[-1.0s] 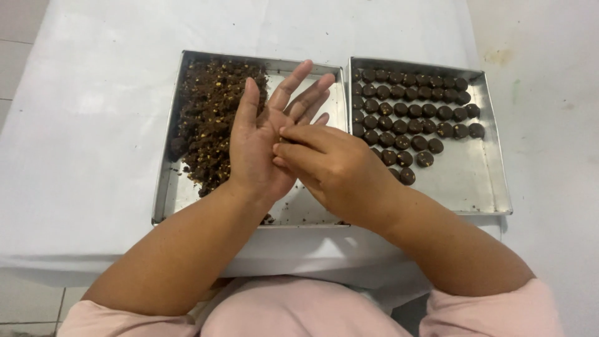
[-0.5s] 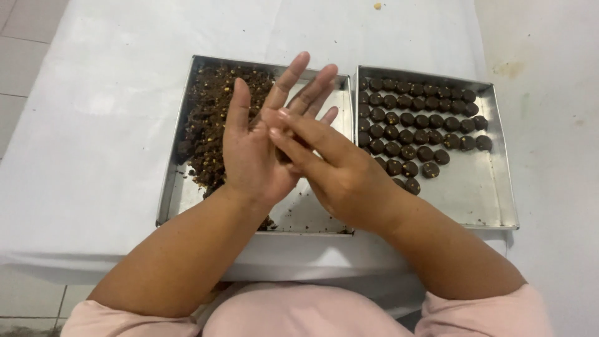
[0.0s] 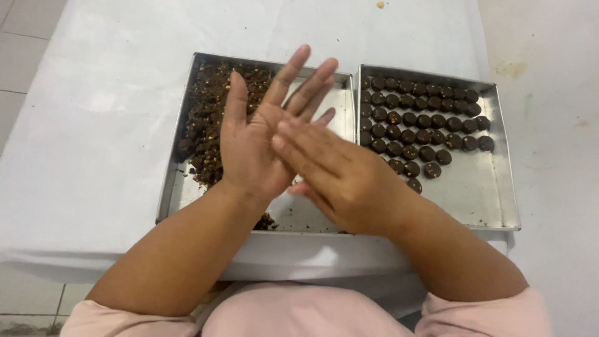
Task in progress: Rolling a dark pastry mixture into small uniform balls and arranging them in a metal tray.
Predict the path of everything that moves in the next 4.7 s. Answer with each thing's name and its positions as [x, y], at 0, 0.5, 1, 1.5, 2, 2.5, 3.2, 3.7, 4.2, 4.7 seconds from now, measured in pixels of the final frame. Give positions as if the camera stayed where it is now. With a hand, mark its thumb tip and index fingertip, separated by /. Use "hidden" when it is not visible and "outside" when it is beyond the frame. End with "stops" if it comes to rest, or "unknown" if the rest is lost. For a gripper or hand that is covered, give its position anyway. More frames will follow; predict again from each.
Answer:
left hand: [230, 74]/[305, 48] [246, 81]/[319, 57] [252, 76]/[330, 62] [235, 71]/[309, 45] [255, 79]/[329, 61] [246, 75]/[322, 53] [251, 75]/[330, 57] [237, 72]/[314, 46] [265, 86]/[339, 68] [257, 82]/[335, 64]
right hand: [288, 187]/[281, 148] [272, 217]/[251, 177] [290, 165]/[280, 129] [279, 208]/[267, 164] [266, 214]/[252, 173] [289, 167]/[286, 126] [279, 177]/[275, 135] [288, 193]/[288, 145] [278, 225]/[265, 180] [305, 180]/[304, 129]

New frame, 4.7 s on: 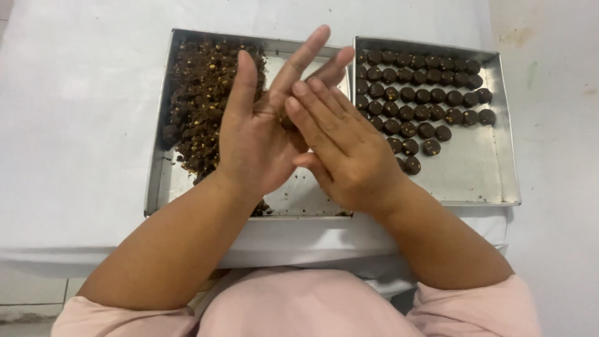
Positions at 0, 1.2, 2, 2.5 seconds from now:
small dark pastry ball: [288, 123] [294, 143] [290, 156] [295, 153]
left hand: [240, 55]/[325, 33] [244, 59]/[326, 38] [257, 64]/[347, 46] [263, 60]/[349, 50]
right hand: [297, 161]/[294, 106] [308, 143]/[302, 121] [303, 157]/[300, 153] [311, 165]/[277, 164]

